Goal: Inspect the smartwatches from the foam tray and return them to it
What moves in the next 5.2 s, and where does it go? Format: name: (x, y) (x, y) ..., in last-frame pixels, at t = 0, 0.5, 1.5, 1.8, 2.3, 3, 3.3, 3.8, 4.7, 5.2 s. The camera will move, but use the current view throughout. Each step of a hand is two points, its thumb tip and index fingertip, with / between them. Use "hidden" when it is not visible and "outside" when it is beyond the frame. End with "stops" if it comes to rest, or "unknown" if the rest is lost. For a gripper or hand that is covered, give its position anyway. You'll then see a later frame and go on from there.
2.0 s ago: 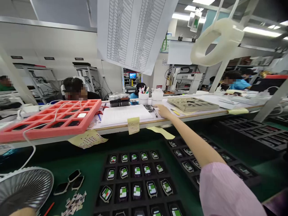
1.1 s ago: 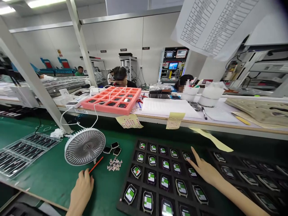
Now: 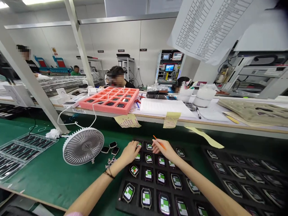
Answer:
orange stick tool: (159, 142) (152, 140) (162, 141) (172, 145) (173, 142) stops
silver smartwatch: (139, 145) (141, 143) (144, 141) (151, 140) (151, 143) (152, 144) (151, 144) (151, 143) (150, 144) (151, 145)
silver smartwatch: (149, 146) (148, 147) (155, 140) (163, 143) (164, 145) (165, 146) (164, 147) (164, 145) (164, 146) (165, 147)
left hand: (141, 148)/(140, 147) (141, 140)/(138, 140) (146, 145)/(145, 138) (154, 141)/(152, 136) (153, 139)/(154, 137) (153, 140)/(154, 138) (153, 140)/(154, 138) (154, 141)/(153, 137) (154, 141)/(153, 137) (152, 139)/(154, 140)
right hand: (154, 141)/(150, 146) (149, 142)/(149, 143) (155, 137)/(152, 138) (165, 143)/(163, 139) (168, 142)/(165, 140) (167, 143)/(165, 141) (168, 142)/(165, 141) (167, 143)/(165, 140) (166, 144)/(164, 139) (168, 141)/(165, 141)

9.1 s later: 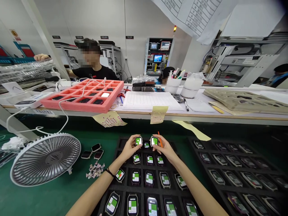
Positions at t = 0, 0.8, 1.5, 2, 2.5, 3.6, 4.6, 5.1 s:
orange stick tool: (160, 140) (161, 140) (161, 139) (162, 139) (153, 147) (153, 146) (158, 142) (165, 146)
silver smartwatch: (139, 142) (139, 140) (139, 139) (138, 140) (145, 148) (145, 151) (142, 145) (143, 146)
silver smartwatch: (154, 142) (155, 140) (155, 140) (158, 141) (149, 147) (149, 150) (145, 144) (146, 145)
left hand: (143, 144)/(140, 137) (140, 141)/(140, 133) (140, 141)/(139, 133) (142, 144)/(140, 134) (146, 152)/(149, 143) (147, 154)/(149, 144) (146, 150)/(144, 139) (146, 150)/(145, 139)
right hand: (153, 144)/(152, 136) (155, 142)/(153, 134) (154, 143)/(153, 133) (158, 138)/(155, 135) (148, 147)/(145, 140) (149, 151)/(145, 141) (154, 140)/(155, 149) (161, 143)/(152, 146)

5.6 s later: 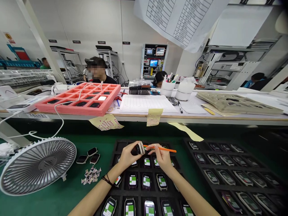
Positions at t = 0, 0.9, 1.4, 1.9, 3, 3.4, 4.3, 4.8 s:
orange stick tool: (161, 148) (160, 148) (152, 149) (154, 148) (135, 146) (140, 145) (162, 142) (159, 142)
silver smartwatch: (139, 149) (140, 150) (140, 150) (140, 151) (121, 146) (126, 148) (123, 147) (121, 147)
silver smartwatch: (142, 148) (143, 148) (145, 148) (145, 148) (129, 147) (132, 147) (134, 145) hidden
left hand: (143, 153)/(142, 142) (141, 153)/(142, 143) (141, 152)/(144, 143) (146, 155)/(144, 143) (122, 151)/(122, 143) (130, 152)/(133, 143) (137, 151)/(138, 143) (145, 153)/(145, 147)
right hand: (155, 146)/(147, 149) (154, 147)/(147, 151) (142, 153)/(151, 151) (145, 150)/(153, 150) (127, 145)/(133, 146) (133, 144)/(139, 147) (156, 142)/(158, 144) (156, 143)/(153, 143)

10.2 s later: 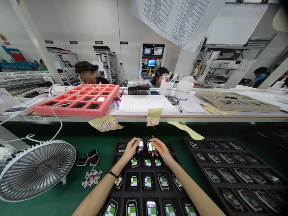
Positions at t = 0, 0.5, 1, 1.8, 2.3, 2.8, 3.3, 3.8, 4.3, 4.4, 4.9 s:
left hand: (141, 140)/(142, 142) (141, 140)/(142, 140) (142, 144)/(140, 136) (143, 144)/(141, 138) (139, 139)/(140, 141) (140, 140)/(139, 140) (141, 142)/(140, 135) (143, 146)/(140, 135) (143, 145)/(140, 135) (142, 143)/(140, 135) (141, 143)/(139, 135)
right hand: (151, 143)/(150, 142) (151, 143)/(150, 143) (148, 148)/(149, 139) (150, 144)/(149, 139) (152, 142)/(149, 141) (148, 147)/(148, 139) (152, 141)/(151, 141) (149, 147)/(149, 139) (152, 142)/(152, 141) (153, 141)/(153, 142) (149, 147)/(150, 139)

